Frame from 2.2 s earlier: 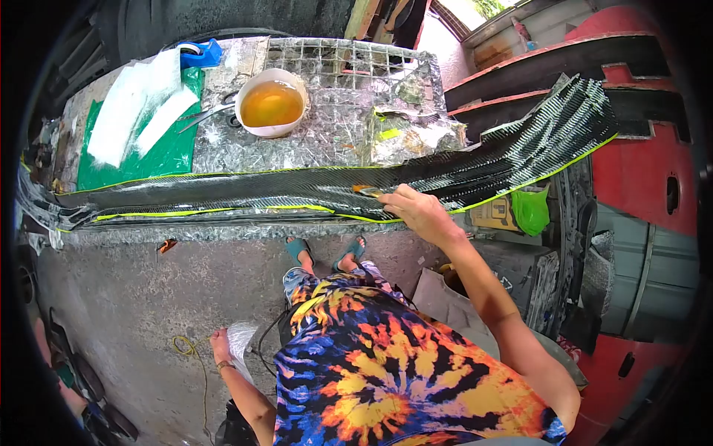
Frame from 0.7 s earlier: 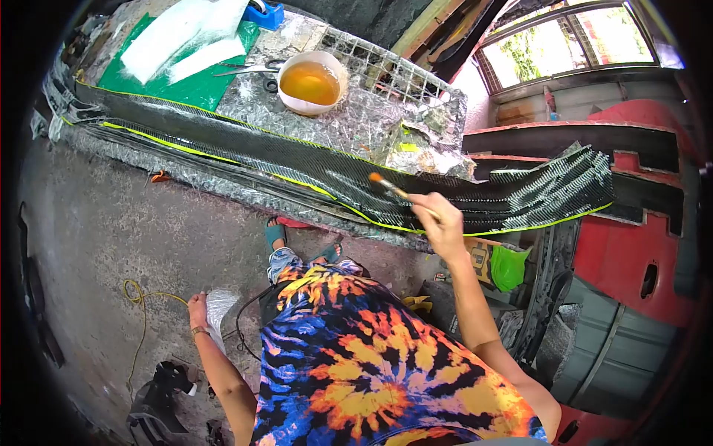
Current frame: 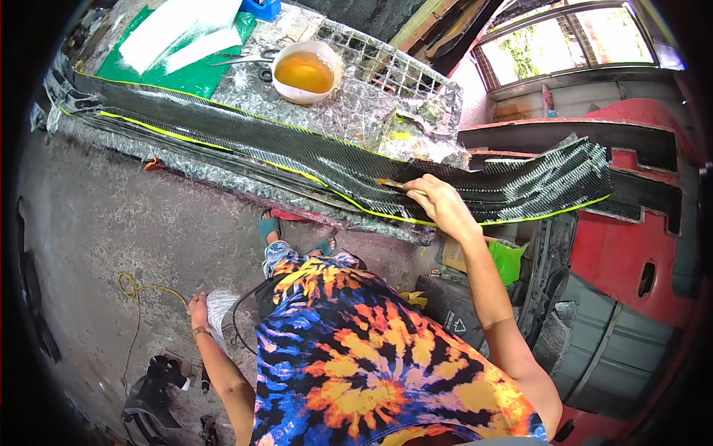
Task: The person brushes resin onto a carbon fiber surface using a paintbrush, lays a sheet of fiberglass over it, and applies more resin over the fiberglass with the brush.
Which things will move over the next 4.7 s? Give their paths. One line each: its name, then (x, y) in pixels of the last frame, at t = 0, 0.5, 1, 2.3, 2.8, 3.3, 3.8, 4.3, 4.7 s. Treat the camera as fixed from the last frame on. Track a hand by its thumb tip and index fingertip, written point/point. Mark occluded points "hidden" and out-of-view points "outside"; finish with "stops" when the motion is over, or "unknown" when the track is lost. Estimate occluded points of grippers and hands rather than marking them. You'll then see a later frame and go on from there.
wooden paintbrush with orange bristles: (401, 186) (405, 191) (419, 203) (474, 215) (434, 166) (392, 120) (353, 84) stops
white fiberglass mat strip: (221, 310) (226, 319) (232, 326) (201, 299) (214, 308) (254, 257) (421, 219) (465, 272) (490, 269)
left hand: (202, 293)/(205, 301) (207, 302)/(210, 309) (211, 308)/(216, 313) (190, 277)/(191, 283) (202, 305)/(203, 308) (234, 272)/(233, 280) (413, 233)/(412, 217) (467, 281)/(464, 266) (461, 273)/(461, 267)
right hand: (412, 195)/(410, 188) (419, 203)/(416, 194) (437, 219)/(434, 210) (484, 221)/(480, 212) (364, 89)/(366, 83) (364, 107)/(375, 83) (427, 243)/(419, 221) (459, 301)/(454, 285) (512, 280)/(508, 268)

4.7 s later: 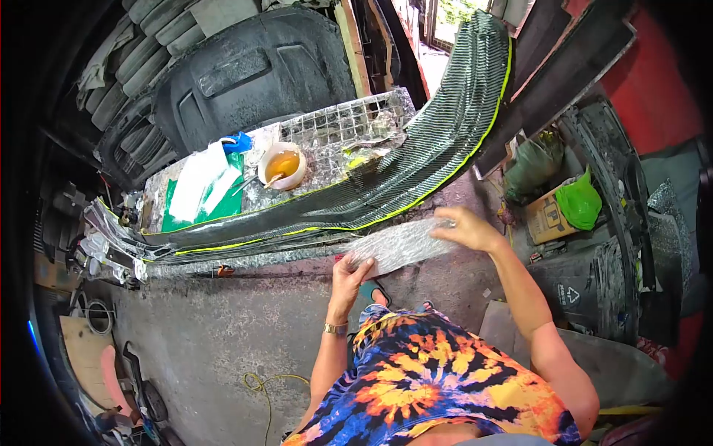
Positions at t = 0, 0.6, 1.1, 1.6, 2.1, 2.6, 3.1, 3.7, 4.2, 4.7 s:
wooden paintbrush with orange bristles: (273, 181) (273, 181) (273, 181) (271, 167) (288, 147) (423, 151) (454, 139) (412, 166) (425, 152) (398, 153)
white fiberglass mat strip: (401, 244) (394, 196) (267, 279) (292, 383) (288, 352) (283, 331) (255, 315) (255, 309) (256, 307) (266, 311)
left hand: (370, 261)/(370, 256) (364, 215)/(363, 218) (240, 296)/(239, 296) (282, 398)/(282, 398) (274, 361)/(272, 363) (275, 332)/(273, 333) (253, 314)/(250, 312) (254, 311)/(251, 308) (254, 307)/(251, 308) (260, 307)/(256, 306)
right hand: (432, 241)/(433, 230) (418, 178)/(424, 170) (269, 172)/(269, 167) (268, 169)/(270, 166) (290, 137)/(290, 141) (436, 159)/(433, 154) (455, 140)/(466, 138) (389, 188)/(405, 170) (406, 175)/(417, 158) (394, 175)/(400, 158)

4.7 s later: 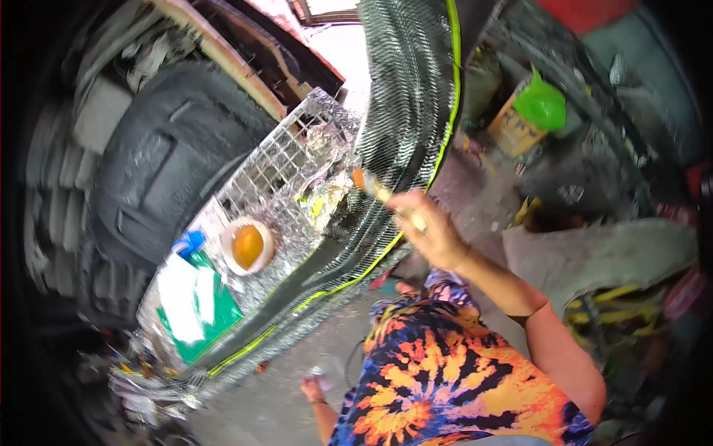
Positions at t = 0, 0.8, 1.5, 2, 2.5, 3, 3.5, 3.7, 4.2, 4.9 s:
wooden paintbrush with orange bristles: (382, 194) (329, 234) (308, 247) (306, 246) (321, 267) (349, 232) (347, 188) (252, 197) (260, 244) (457, 107)
white fiberglass mat strip: (322, 376) (409, 358) (429, 344) (423, 350) (425, 349) (414, 361) (382, 369) (384, 374) (414, 380) (368, 360)
left hand: (314, 376)/(311, 377) (404, 366)/(405, 370) (424, 354)/(425, 356) (420, 360)/(420, 361) (421, 359)/(420, 360) (409, 370)/(409, 374) (374, 376)/(373, 380) (377, 385)/(377, 388) (408, 389)/(409, 394) (355, 366)/(353, 367)
right hand: (394, 223)/(393, 203) (338, 229)/(335, 220) (310, 246)/(309, 230) (302, 247)/(300, 232) (327, 249)/(321, 248) (358, 216)/(361, 207) (359, 164)/(364, 156) (276, 177)/(275, 171) (261, 245)/(262, 241) (472, 126)/(463, 113)

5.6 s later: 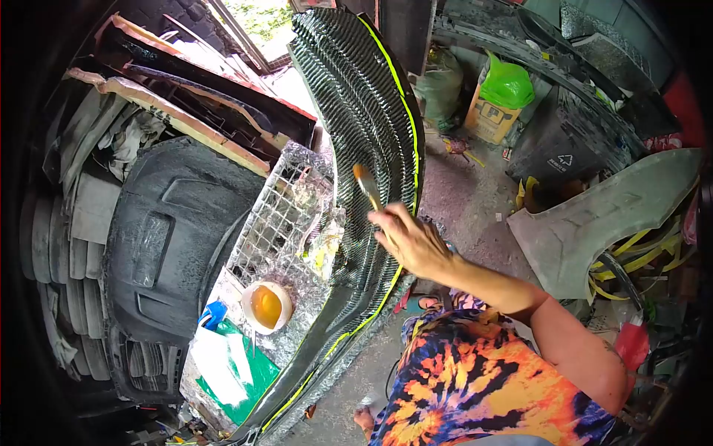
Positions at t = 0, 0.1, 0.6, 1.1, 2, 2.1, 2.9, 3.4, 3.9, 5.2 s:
wooden paintbrush with orange bristles: (372, 195) (368, 186) (376, 227) (363, 134) (370, 192) (367, 201) (354, 249) (358, 225) (361, 257) (348, 284)
white fiberglass mat strip: (368, 400) (365, 400) (368, 398) (370, 401) (376, 395) (375, 397) (406, 386) (459, 366) (467, 352) (484, 339)
left hand: (364, 403)/(362, 406) (364, 403)/(362, 406) (366, 403)/(363, 406) (369, 405)/(366, 407) (373, 399)/(370, 402) (373, 400)/(371, 402) (403, 394)/(403, 395) (457, 375)/(458, 377) (465, 361)/(467, 362) (485, 349)/(487, 350)
right hand: (377, 237)/(376, 216) (370, 226)/(368, 205) (389, 233)/(380, 225) (374, 141)/(367, 132) (371, 223)/(372, 204) (370, 235)/(370, 219) (362, 245)/(357, 240) (359, 216)/(356, 214) (360, 249)/(356, 248) (348, 294)/(342, 287)

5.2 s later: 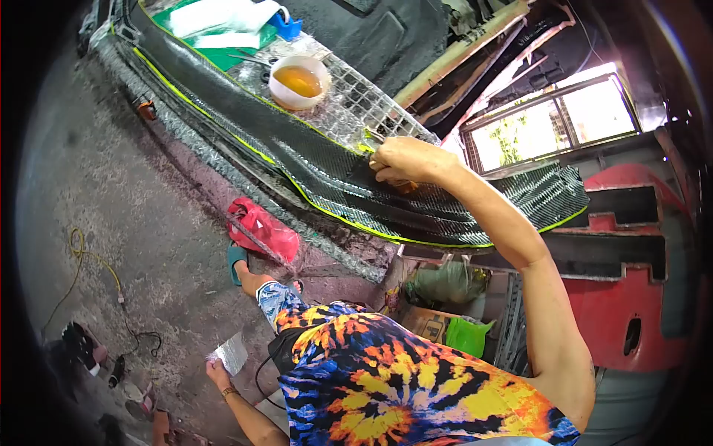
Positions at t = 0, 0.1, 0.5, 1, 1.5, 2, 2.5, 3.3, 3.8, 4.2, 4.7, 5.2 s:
wooden paintbrush with orange bristles: (399, 180) (387, 176) (363, 170) (395, 184) (459, 198) (458, 190) (408, 195) (509, 203) (482, 211) (504, 211) (487, 209) (461, 200)
white fiberglass mat strip: (230, 355) (232, 360) (229, 363) (213, 349) (207, 342) (202, 343) (160, 285) (166, 283) (168, 282) (173, 295) (177, 288) (169, 293)
left hand: (217, 358)/(217, 360) (220, 364)/(219, 367) (219, 366)/(217, 370) (202, 352)/(200, 352) (194, 343)/(192, 345) (189, 342)/(187, 343) (148, 281)/(144, 283) (157, 274)/(152, 272) (157, 274)/(155, 272) (161, 285)/(158, 286) (166, 280)/(162, 280) (159, 285)/(152, 284)
right hand: (383, 178)/(392, 172) (367, 173)/(377, 167) (371, 175)/(369, 168) (396, 184)/(395, 183) (463, 197)/(461, 196) (475, 194)/(471, 191) (420, 196)/(419, 199) (508, 213)/(513, 206) (491, 211)/(488, 213) (510, 210)/(509, 214) (474, 216)/(488, 224) (442, 206)/(459, 212)

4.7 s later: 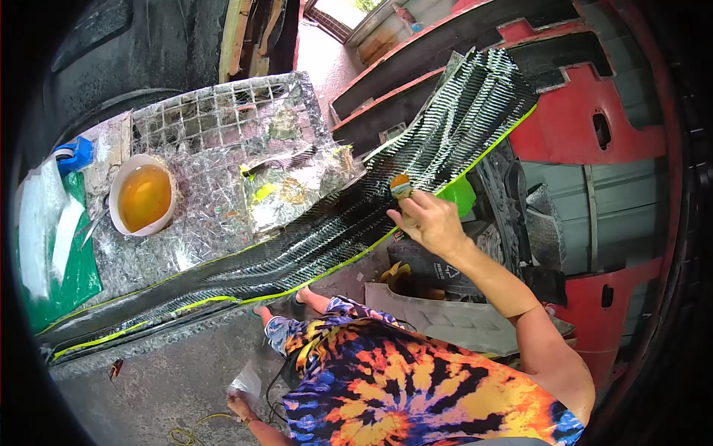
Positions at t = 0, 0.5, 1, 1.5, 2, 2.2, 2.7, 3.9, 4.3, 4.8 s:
wooden paintbrush with orange bristles: (403, 193) (369, 205) (342, 221) (416, 162) (388, 191) (406, 174) (395, 222) (378, 240) (420, 215) (470, 187)
white fiberglass mat strip: (245, 384) (246, 392) (246, 394) (243, 392) (244, 393) (240, 391) (244, 390) (283, 405) (274, 406) (280, 408)
left hand: (236, 388)/(235, 391) (237, 396)/(235, 401) (237, 398)/(234, 400) (233, 396)/(230, 396) (236, 398)/(233, 400) (232, 397)/(230, 400) (234, 398)/(235, 403) (279, 417)/(281, 422) (269, 416)/(270, 421) (273, 418)/(272, 421)
right hand: (393, 215)/(413, 214) (353, 230)/(375, 227) (345, 230)/(352, 225) (424, 158)/(423, 160) (395, 185)/(396, 189) (416, 165)/(414, 169) (410, 224)/(405, 216) (387, 241)/(383, 233) (429, 216)/(425, 207) (479, 189)/(473, 180)

